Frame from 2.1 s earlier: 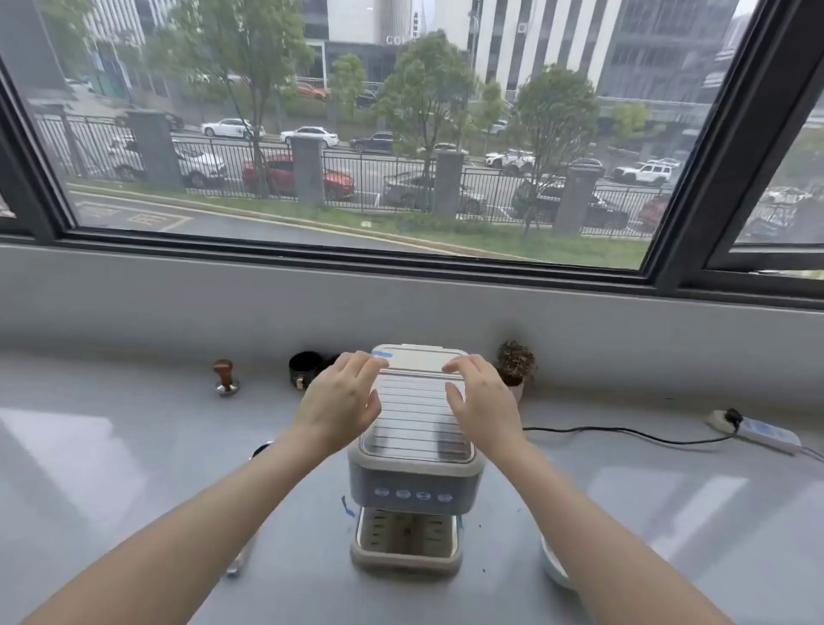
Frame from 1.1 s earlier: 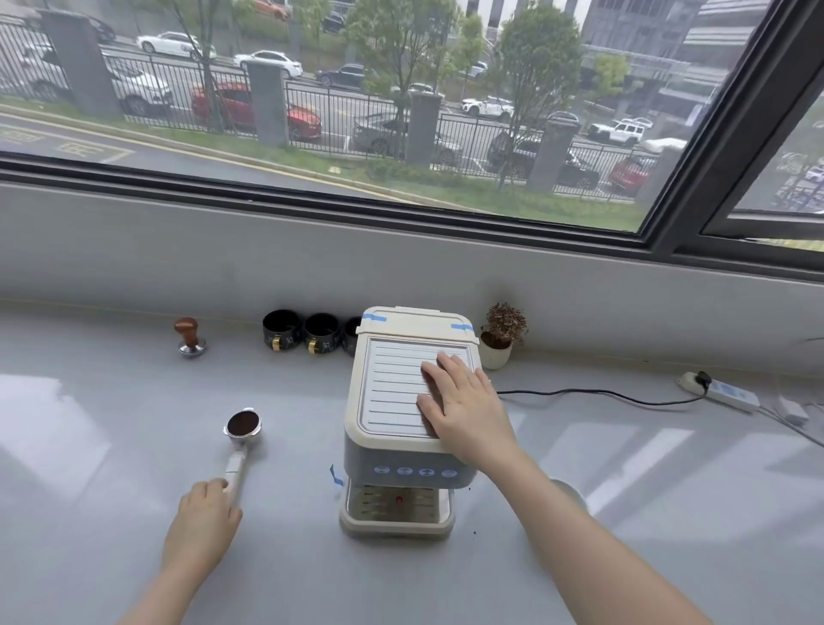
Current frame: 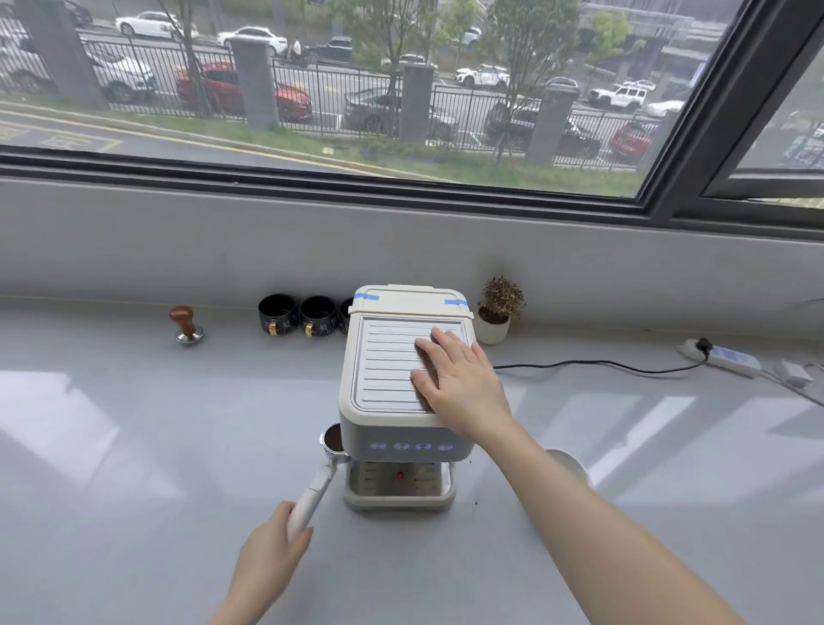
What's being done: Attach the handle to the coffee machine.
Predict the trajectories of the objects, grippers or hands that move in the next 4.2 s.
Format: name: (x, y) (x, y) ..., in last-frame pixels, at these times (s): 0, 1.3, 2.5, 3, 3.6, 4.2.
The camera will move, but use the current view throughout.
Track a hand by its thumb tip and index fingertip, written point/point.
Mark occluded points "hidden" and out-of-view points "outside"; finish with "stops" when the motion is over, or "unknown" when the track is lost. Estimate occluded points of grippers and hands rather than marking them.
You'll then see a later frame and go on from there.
portafilter with cream handle: (318, 485) (348, 478) (345, 477) (333, 457) (367, 484) (378, 486)
left hand: (306, 530)/(299, 523) (347, 496)/(356, 486) (344, 492)/(357, 471) (331, 473)/(346, 456) (367, 506)/(370, 481) (383, 504)/(376, 515)

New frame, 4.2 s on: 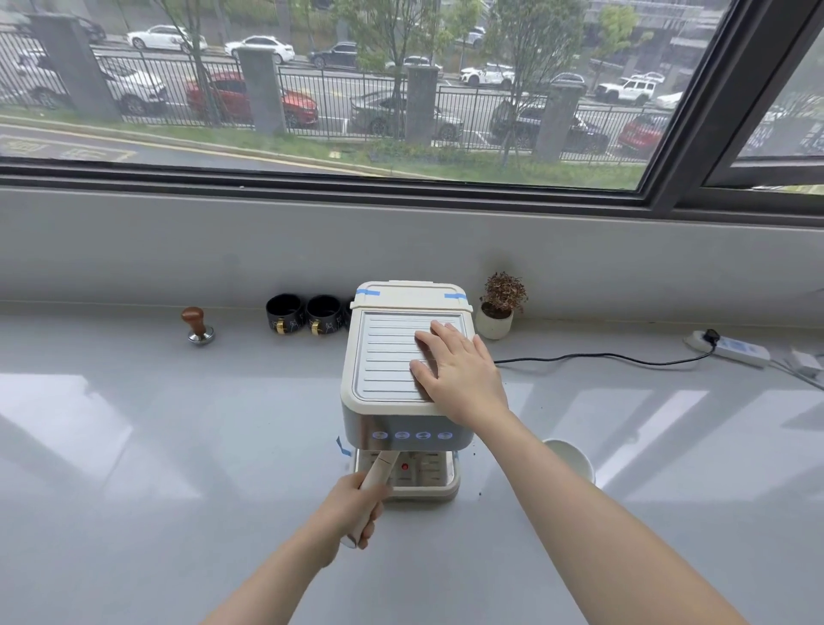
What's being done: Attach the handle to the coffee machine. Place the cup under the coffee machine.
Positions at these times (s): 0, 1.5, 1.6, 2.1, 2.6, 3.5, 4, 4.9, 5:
portafilter with cream handle: (380, 472) (393, 475) (394, 475) (403, 475) (404, 473) (403, 485) stops
white cup: (568, 463) (568, 463) (568, 463) (568, 463) (568, 463) (568, 463) (565, 470) (535, 473) (522, 468)
left hand: (386, 491)/(379, 502) (403, 484)/(408, 498) (403, 484)/(408, 498) (413, 471)/(410, 509) (413, 482)/(414, 499) (372, 400)/(367, 369) stops
right hand: (418, 357)/(420, 331) (417, 357)/(419, 331) (417, 357)/(420, 331) (417, 360)/(420, 331) (417, 358)/(419, 332) (513, 438)/(500, 417) (560, 501)/(575, 490) (550, 493)/(545, 504) (537, 488)/(532, 497)

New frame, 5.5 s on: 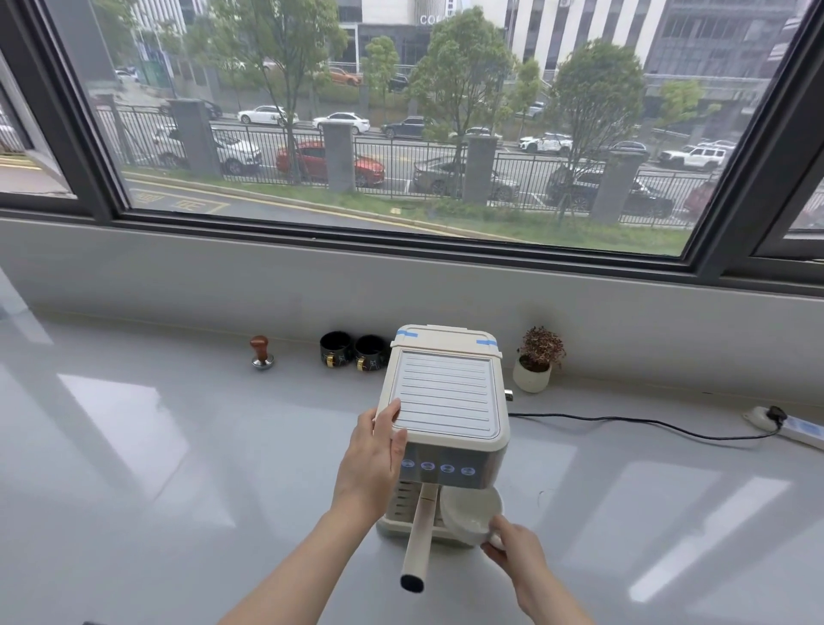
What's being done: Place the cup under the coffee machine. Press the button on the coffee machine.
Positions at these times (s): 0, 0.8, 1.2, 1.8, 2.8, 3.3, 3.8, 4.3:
white cup: (469, 510) (427, 500) stops
right hand: (491, 524)/(489, 535) (447, 513)/(449, 520) (442, 506)/(443, 522) (526, 444)/(519, 441) (440, 466)/(476, 423) stops

